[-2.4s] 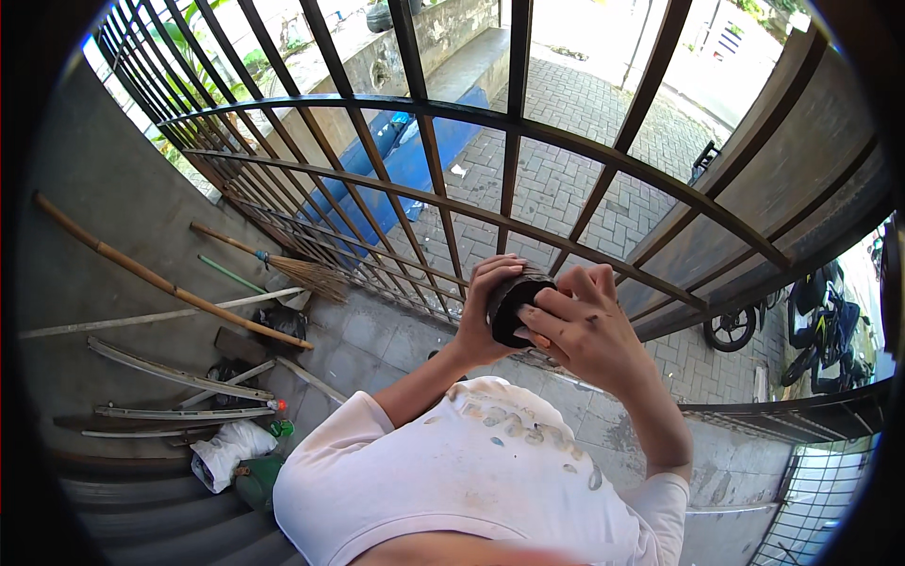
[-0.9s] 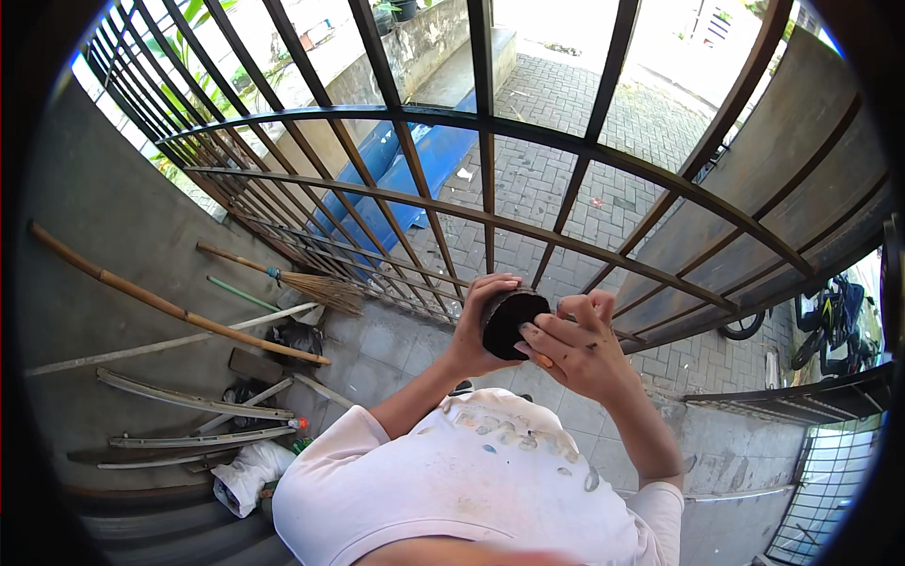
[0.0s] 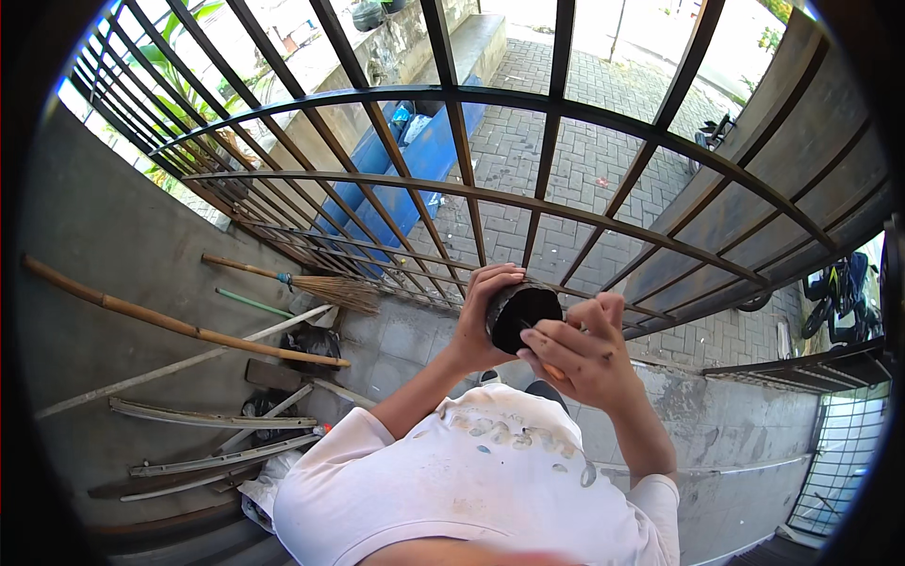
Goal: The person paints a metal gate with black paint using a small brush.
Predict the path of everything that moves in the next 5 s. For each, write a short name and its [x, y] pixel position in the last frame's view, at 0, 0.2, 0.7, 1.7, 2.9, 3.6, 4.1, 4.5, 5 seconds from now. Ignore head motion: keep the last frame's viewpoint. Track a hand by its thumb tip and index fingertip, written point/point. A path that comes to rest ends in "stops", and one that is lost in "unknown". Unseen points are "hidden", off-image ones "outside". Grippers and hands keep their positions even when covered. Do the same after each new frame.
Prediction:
small can of black paint: [522, 317] [520, 314] [570, 304] [577, 292] [578, 287] [594, 294] [568, 297] [564, 296] [571, 292]
small paintbrush: [542, 354] [541, 351] [604, 331] [629, 283] [627, 281] [642, 291] [613, 303] stops
left hand: [541, 345]/[521, 279] [544, 347]/[518, 277] [597, 330]/[565, 268] [591, 312]/[568, 271] [591, 305]/[567, 268] [600, 321]/[586, 272] [566, 327]/[565, 273] [567, 289]/[567, 242] [576, 275]/[578, 229]
right hand: [528, 356]/[531, 338] [532, 354]/[532, 339] [597, 334]/[602, 322] [660, 262]/[651, 270] [656, 253]/[650, 260] [672, 268]/[671, 272] [651, 289]/[648, 293] [645, 303]/[643, 305] [644, 297]/[644, 302]

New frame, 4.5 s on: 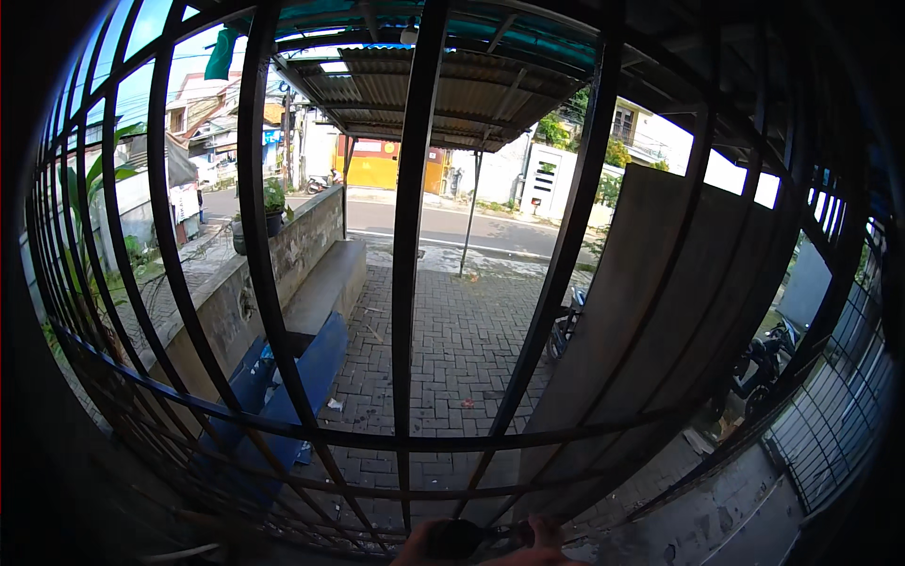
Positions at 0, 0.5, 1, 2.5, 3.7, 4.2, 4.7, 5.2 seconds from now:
small paintbrush: [503, 533] [507, 533] [500, 550] [646, 136] [623, 120] [627, 117] [602, 133] [620, 155]
left hand: [455, 533]/[443, 494] [460, 519]/[451, 479] outside/[442, 530] [481, 562]/[446, 529] [488, 559]/[453, 530] stops
right hand: [535, 518]/[534, 520] [532, 514]/[534, 517] [534, 539]/[533, 541] [685, 167]/[667, 155] [667, 143]/[652, 124] [666, 135]/[646, 113] [644, 146]/[639, 126] [655, 166]/[642, 149]

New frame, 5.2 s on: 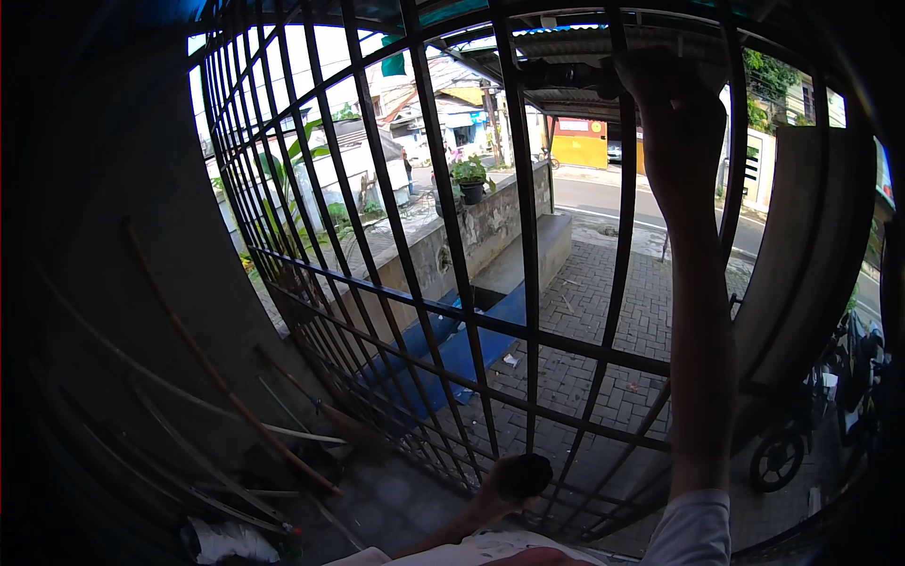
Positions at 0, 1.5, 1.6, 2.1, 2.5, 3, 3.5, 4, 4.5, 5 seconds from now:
small paintbrush: [580, 76] [565, 152] [564, 133] [569, 160] [563, 190] [560, 185] [564, 182] [563, 241] [566, 255] [576, 238]
right hand: [609, 73]/[614, 65] [594, 118]/[592, 114] [592, 112]/[589, 109] [592, 151]/[585, 144] [591, 186]/[594, 178] [591, 188]/[589, 180] [596, 187]/[592, 180] [593, 252]/[593, 241] [596, 258]/[595, 253] [609, 245]/[606, 236]

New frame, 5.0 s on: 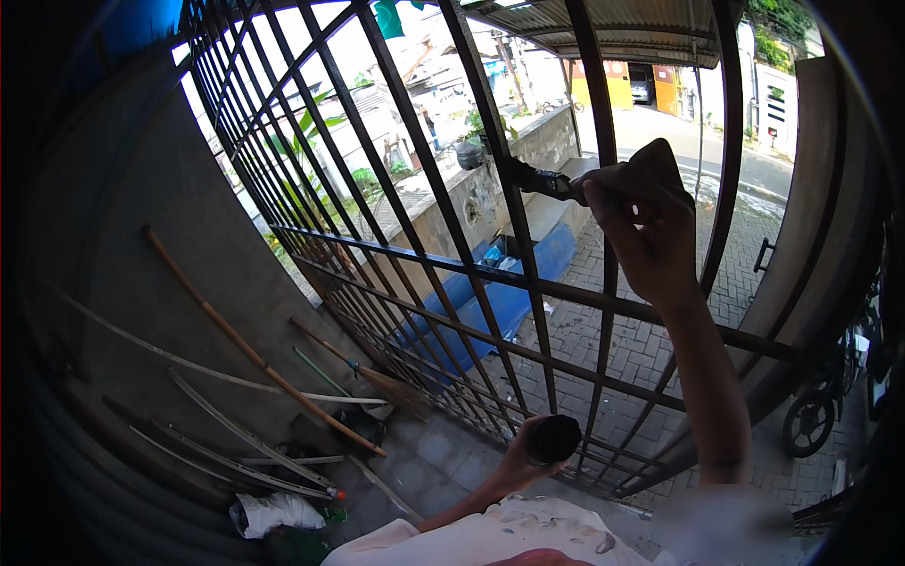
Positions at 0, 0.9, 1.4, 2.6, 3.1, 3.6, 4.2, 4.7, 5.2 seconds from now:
small can of black paint: [553, 440] [555, 436] [557, 434] [557, 436] [554, 435] [540, 438] [550, 427] stops
small paintbrush: [557, 185] [541, 180] [534, 178] [543, 198] [569, 197] [559, 238] [537, 253] [545, 237] [556, 239]
left hand: [569, 465]/[553, 417] [570, 458]/[553, 413] [570, 457]/[556, 412] [571, 461]/[555, 414] [567, 461]/[554, 413] [551, 463]/[542, 416] [565, 451]/[548, 405] stops
right hand: [596, 191]/[592, 181] [577, 188]/[572, 175] [569, 196]/[567, 193] [580, 221]/[577, 217] [606, 214]/[605, 204] [595, 234]/[587, 229] [572, 280]/[571, 269] [582, 270]/[584, 255] [584, 279]/[589, 265]

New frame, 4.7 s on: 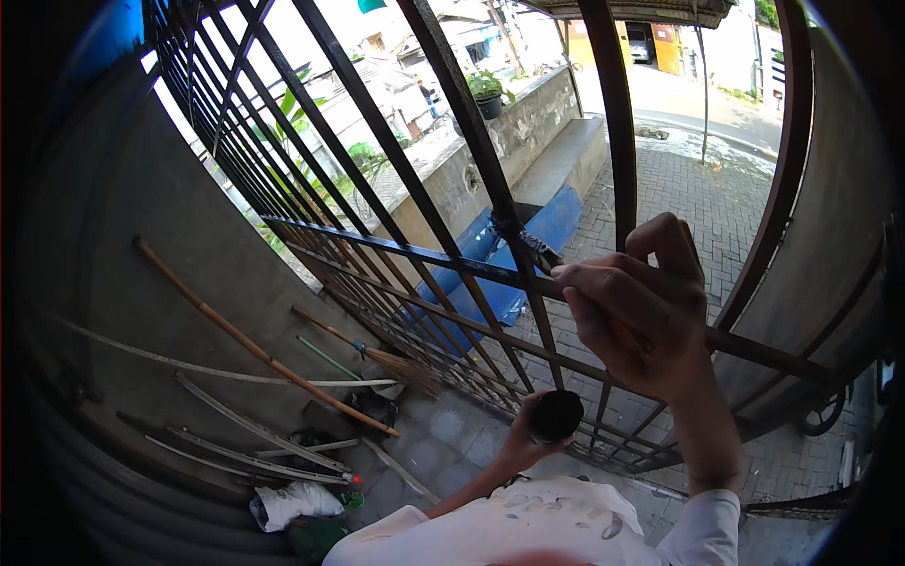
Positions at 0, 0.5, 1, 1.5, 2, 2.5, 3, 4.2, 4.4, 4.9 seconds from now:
small can of black paint: [556, 416] [557, 418] [559, 417] [559, 416] [560, 414] [562, 413] [563, 413] [529, 416] [533, 411] [523, 416]
small paintbrush: [539, 250] [553, 250] [552, 254] [548, 260] [559, 272] [562, 269] [566, 257] [666, 391] [650, 367] [637, 340]
right hand: [584, 290]/[587, 276] [587, 299]/[593, 285] [579, 317]/[589, 298] [573, 329]/[578, 310] [583, 328]/[585, 302] [585, 316]/[586, 301] [584, 309]/[587, 291] [670, 439]/[679, 420] [653, 409]/[663, 384] [636, 361]/[635, 342]

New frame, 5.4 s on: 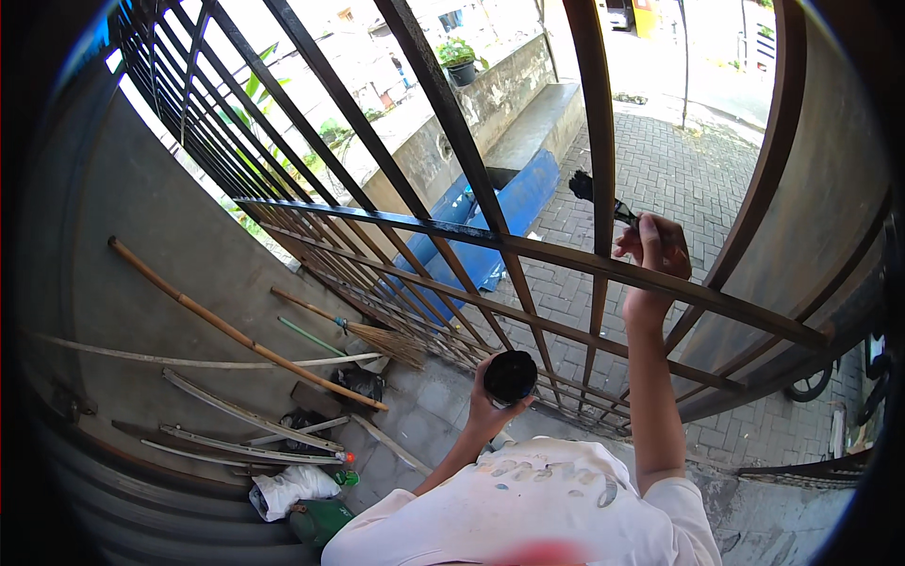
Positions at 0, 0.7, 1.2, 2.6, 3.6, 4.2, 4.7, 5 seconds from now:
small can of black paint: [509, 378] [508, 374] [509, 375] [510, 375] [513, 386] [511, 401] [465, 427] [457, 426]
small paintbrush: [621, 212] [572, 227] [574, 216] [572, 244] [584, 239] [662, 288] [665, 355] [529, 429]
left hand: [531, 401]/[504, 358] [532, 395]/[500, 354] [534, 396]/[501, 352] [533, 396]/[503, 351] [536, 409]/[506, 364] [527, 430]/[506, 379] [480, 452]/[462, 404] [470, 451]/[452, 403]
right hand: [649, 222]/[641, 217] [614, 209]/[604, 221] [620, 196]/[612, 205] [619, 230]/[608, 241] [626, 249]/[616, 251] [651, 327]/[652, 310] [638, 418]/[648, 392] [546, 473]/[549, 453]

